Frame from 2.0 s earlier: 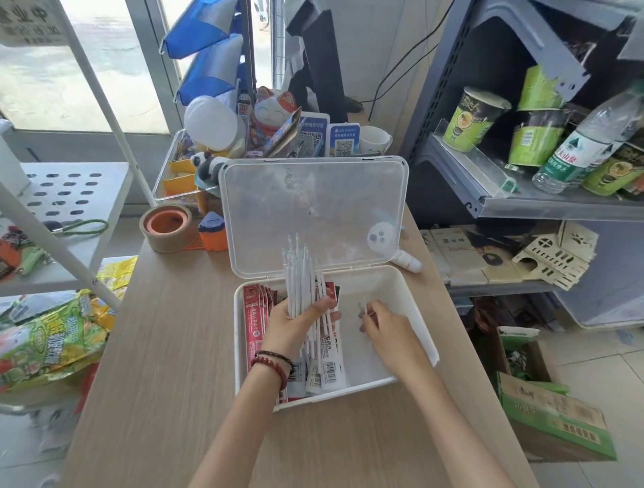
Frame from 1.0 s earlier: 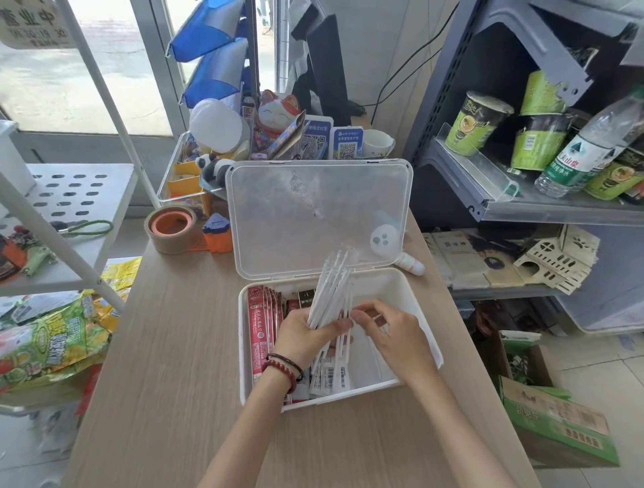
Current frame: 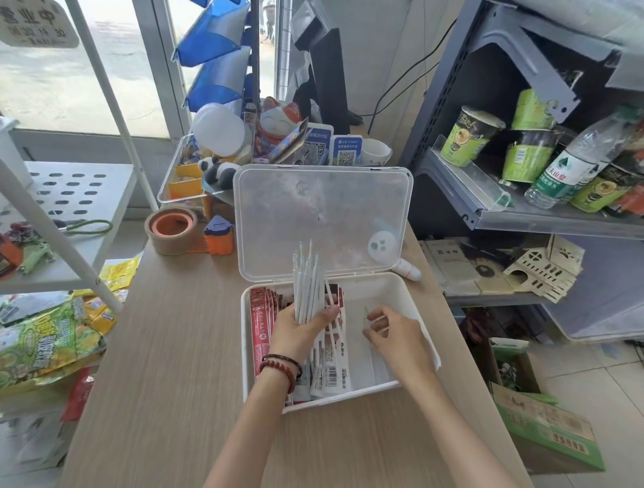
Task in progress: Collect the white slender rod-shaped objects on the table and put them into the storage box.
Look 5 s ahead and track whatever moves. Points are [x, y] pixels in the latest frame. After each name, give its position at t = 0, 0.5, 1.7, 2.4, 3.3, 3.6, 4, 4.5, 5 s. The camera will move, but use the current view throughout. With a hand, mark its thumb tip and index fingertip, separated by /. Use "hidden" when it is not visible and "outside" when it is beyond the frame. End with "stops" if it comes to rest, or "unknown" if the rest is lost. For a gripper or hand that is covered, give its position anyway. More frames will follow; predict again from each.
bunch of white slender rods: [308, 297] [320, 304] [308, 297] [310, 300] [313, 302] [312, 301] [327, 314] [321, 310] [327, 311]
white slender rod: hidden [348, 322] [373, 329] hidden hidden hidden hidden hidden hidden
white slender rod: hidden hidden hidden hidden hidden hidden [341, 315] [371, 329] hidden
left hand: [337, 308]/[331, 310] [348, 313]/[343, 320] [338, 303]/[337, 296] [333, 303]/[337, 302] [333, 296]/[341, 300] [331, 295]/[340, 298] [349, 313]/[361, 314] [342, 307]/[339, 328] [347, 308]/[346, 321]
right hand: [365, 326]/[369, 320] [350, 318]/[355, 316] [361, 334]/[365, 331] [363, 312]/[364, 317] [358, 312]/[362, 320] [360, 301]/[360, 306] [338, 293]/[338, 297] [358, 308]/[357, 311] [362, 303]/[361, 307]

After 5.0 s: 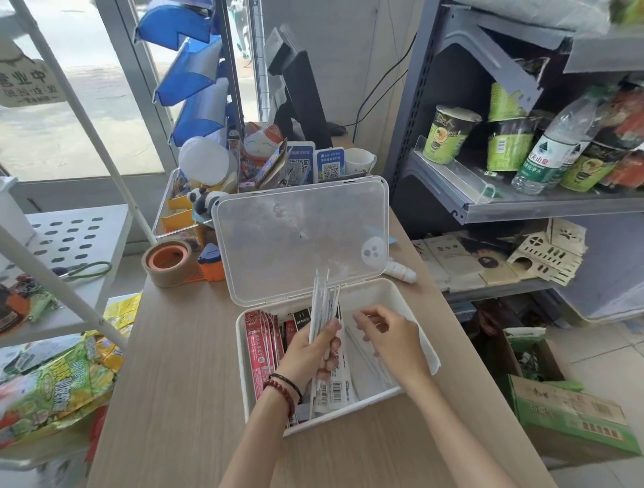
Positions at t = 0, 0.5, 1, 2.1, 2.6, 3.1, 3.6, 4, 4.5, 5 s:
bunch of white slender rods: [321, 325] [329, 335] [331, 333] [313, 321] [327, 334] [316, 326] [312, 323] [322, 330] stops
white slender rod: hidden [347, 326] [352, 321] [373, 336] hidden hidden hidden hidden hidden hidden
white slender rod: hidden hidden hidden hidden [345, 324] [381, 306] [373, 339] hidden hidden hidden
white slender rod: hidden hidden hidden hidden hidden hidden hidden hidden [361, 319] [366, 342]
left hand: [341, 320]/[342, 333] [353, 331]/[359, 326] [350, 331]/[357, 325] [333, 316]/[341, 321] [349, 329]/[358, 324] [337, 321]/[341, 318] [333, 316]/[337, 323] [344, 328]/[351, 328] [342, 329]/[350, 331] [337, 326]/[345, 332]
right hand: [356, 313]/[357, 317] [348, 319]/[350, 325] [351, 318]/[354, 315] [371, 339]/[372, 330] [346, 320]/[346, 326] [387, 300]/[378, 298] [367, 347]/[363, 339] [354, 314]/[349, 320] [375, 301]/[372, 306] [352, 343]/[357, 336]

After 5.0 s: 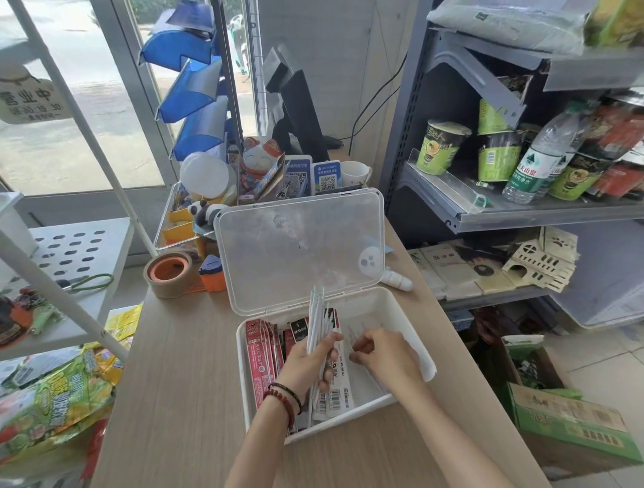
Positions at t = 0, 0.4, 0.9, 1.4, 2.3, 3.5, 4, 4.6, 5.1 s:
bunch of white slender rods: [317, 337] [314, 338] [306, 340] [313, 344] [313, 344] [307, 343] stops
white slender rod: hidden hidden [316, 333] [334, 324] [362, 355] hidden hidden hidden hidden
white slender rod: hidden hidden hidden hidden hidden [360, 335] [359, 362] hidden hidden
white slender rod: hidden hidden hidden hidden hidden hidden hidden [325, 339] [345, 333]
left hand: [335, 334]/[343, 339] [334, 338]/[334, 348] [327, 344]/[328, 346] [331, 350]/[331, 355] [328, 354]/[330, 357] [323, 348]/[320, 363] [321, 345]/[317, 362] [324, 347]/[323, 363] [323, 349]/[324, 349]
right hand: [350, 351]/[355, 344] [357, 312]/[358, 317] [315, 325]/[321, 323] [348, 293]/[348, 296] [351, 346]/[358, 345] [372, 311]/[368, 312] [343, 353]/[348, 350] [326, 340]/[327, 347] [357, 317]/[353, 325]

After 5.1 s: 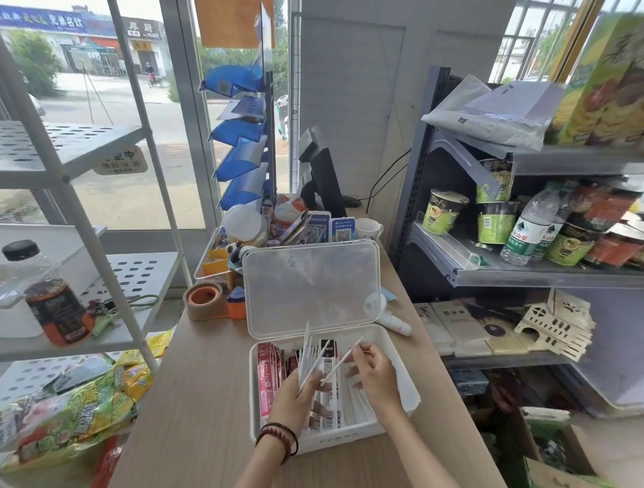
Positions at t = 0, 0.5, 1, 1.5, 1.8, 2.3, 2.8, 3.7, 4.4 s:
white slender rod: [342, 360] [358, 381] [362, 388] hidden hidden hidden hidden hidden hidden
white slender rod: hidden hidden hidden [327, 367] [330, 369] [347, 383] [359, 391] hidden hidden
white slender rod: hidden hidden hidden hidden hidden hidden hidden [346, 366] [363, 388]
left hand: [321, 370]/[322, 372] [316, 364]/[320, 382] [316, 365]/[315, 385] [323, 371]/[323, 383] [326, 373]/[328, 377] [317, 372]/[321, 380] [319, 372]/[320, 386] [327, 378]/[331, 381] [322, 371]/[328, 372]
right hand: [353, 346]/[350, 354] [361, 358]/[355, 363] [368, 382]/[362, 375] [328, 362]/[329, 362] [334, 359]/[334, 362] [342, 365]/[346, 365] [363, 391]/[356, 384] [354, 353]/[352, 355] [357, 376]/[363, 376]

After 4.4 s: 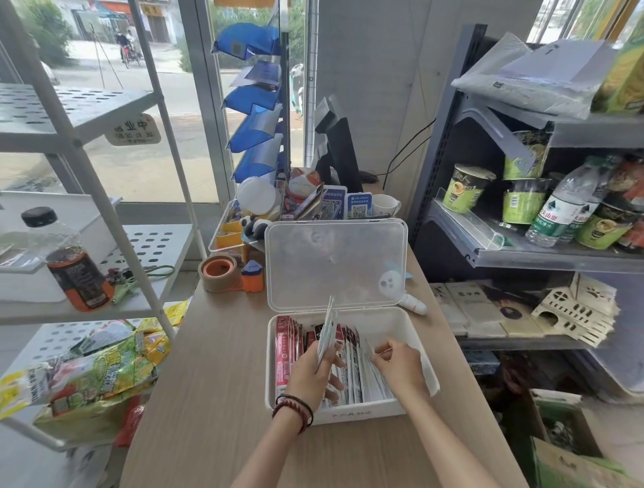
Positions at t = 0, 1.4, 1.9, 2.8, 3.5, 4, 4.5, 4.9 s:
white slender rod: hidden [360, 347] [381, 365] hidden hidden hidden hidden hidden
white slender rod: hidden hidden hidden [333, 341] [378, 350] [380, 364] hidden hidden
white slender rod: hidden hidden hidden hidden hidden hidden [336, 355] [364, 336]
right hand: [370, 352]/[376, 352] [367, 332]/[365, 336] [375, 353]/[378, 354] [336, 340]/[337, 339] [373, 331]/[373, 334] [382, 351]/[380, 349] [339, 331]/[337, 333] [384, 313]/[377, 318]

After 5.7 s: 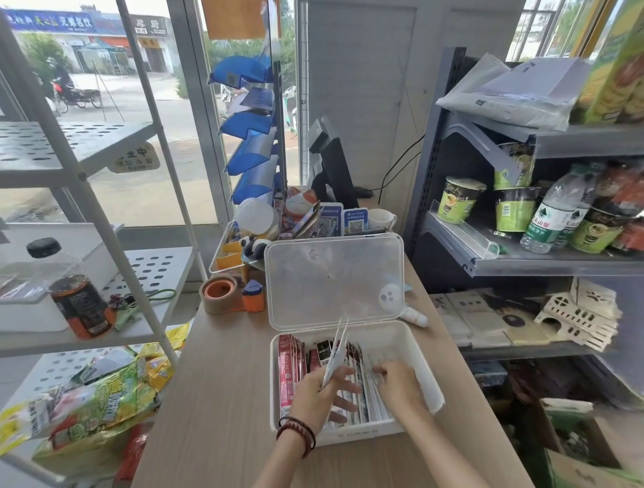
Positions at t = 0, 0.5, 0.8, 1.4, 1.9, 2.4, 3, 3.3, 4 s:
bunch of white slender rods: [335, 355] [350, 370] [348, 366] [321, 347] [322, 356] [324, 351] [330, 363] [329, 357] [333, 356]
white slender rod: hidden hidden [355, 361] [381, 371] [383, 382] hidden hidden hidden hidden
white slender rod: hidden hidden hidden hidden hidden hidden [334, 335] [370, 300] [381, 382]
left hand: [346, 367]/[354, 373] [354, 380]/[361, 391] [358, 376]/[362, 384] [332, 357]/[344, 369] [338, 359]/[336, 372] [333, 358]/[342, 375] [340, 360]/[350, 381] stops
right hand: [388, 379]/[374, 366] [362, 351]/[357, 361] [353, 364]/[352, 367] [374, 348]/[377, 354] [387, 376]/[379, 382] [347, 341]/[340, 347] [332, 325]/[325, 326] [372, 286]/[369, 294] [381, 384]/[379, 382]

